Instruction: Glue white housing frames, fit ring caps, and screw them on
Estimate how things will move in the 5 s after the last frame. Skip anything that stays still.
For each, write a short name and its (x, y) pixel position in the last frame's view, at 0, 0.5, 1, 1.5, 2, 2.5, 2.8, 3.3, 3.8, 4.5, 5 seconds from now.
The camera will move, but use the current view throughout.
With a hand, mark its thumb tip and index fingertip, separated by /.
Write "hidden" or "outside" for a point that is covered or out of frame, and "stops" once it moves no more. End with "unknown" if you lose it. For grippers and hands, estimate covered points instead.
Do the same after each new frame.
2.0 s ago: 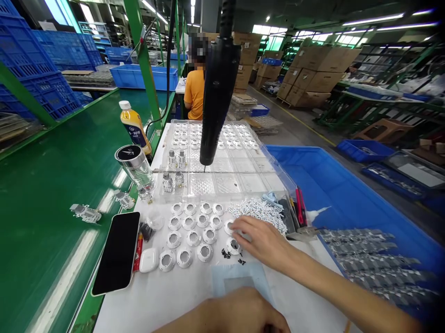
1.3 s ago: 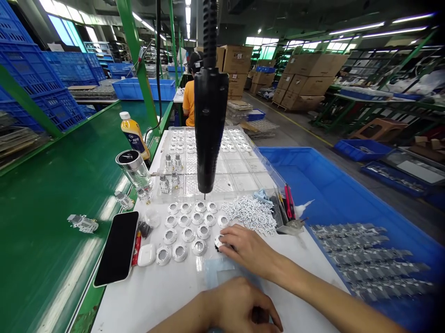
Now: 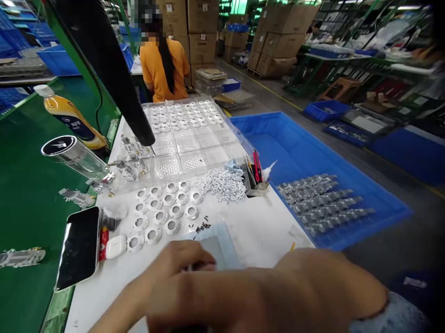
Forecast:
white housing frame: (22, 258) (73, 251) (127, 243) (191, 234) (195, 239) (202, 245) (201, 243) (202, 240) (215, 253) (209, 245) (210, 249)
white glue squeeze bottle: (266, 173) (266, 173) (266, 173) (266, 173) (266, 173) (266, 173) (266, 173) (266, 173) (266, 173) (289, 177) (266, 241)
small white plastic pin: hidden hidden hidden (232, 234) (225, 233) (211, 259) (209, 256) hidden hidden hidden hidden

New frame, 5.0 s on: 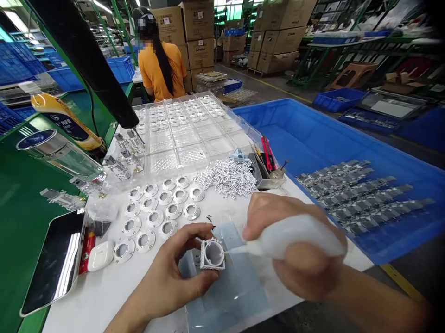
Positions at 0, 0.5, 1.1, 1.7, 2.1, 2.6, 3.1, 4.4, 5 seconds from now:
white glue squeeze bottle: (296, 239) (253, 244) (253, 246) (251, 246) (254, 245) (267, 232) (272, 233) (286, 157) (282, 160)
left hand: (212, 271)/(213, 231) (216, 269)/(209, 227) (218, 272)/(207, 225) stops
right hand: (290, 251)/(251, 240) (236, 260)/(228, 247) (236, 269)/(227, 248) (234, 266)/(229, 250) (236, 264)/(230, 249) (259, 244)/(237, 235) (264, 246)/(240, 234) (283, 154)/(281, 151) (290, 162)/(285, 161)

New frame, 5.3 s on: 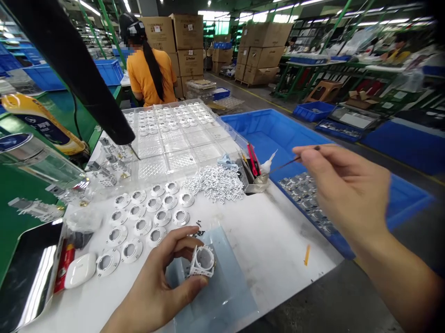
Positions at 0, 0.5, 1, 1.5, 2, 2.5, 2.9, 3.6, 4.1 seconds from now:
white housing frame: (202, 262) (203, 263) (203, 263) (203, 263) (202, 265) (201, 271) (200, 269) (198, 262) (185, 273)
thin metal pick tool: (293, 160) (217, 250) (246, 232) (299, 160) hidden hidden hidden hidden hidden
white ring cap: (181, 216) (181, 216) (181, 216) (181, 216) (181, 216) (177, 215) (235, 217) (232, 229) (217, 247)
left hand: (202, 273)/(195, 229) (203, 277)/(196, 228) (203, 276)/(197, 228) (202, 272)/(194, 229) (202, 281)/(197, 230) (204, 290)/(200, 239) (203, 289)/(199, 237) (198, 277)/(196, 242) (187, 260)/(202, 230)
right hand: (300, 158)/(290, 158) (225, 249)/(214, 243) (255, 232)/(247, 226) (305, 158)/(300, 160) (256, 174)/(255, 170) (180, 222)/(186, 222) (238, 226)/(231, 220) (233, 240)/(223, 221) (224, 264)/(208, 228)

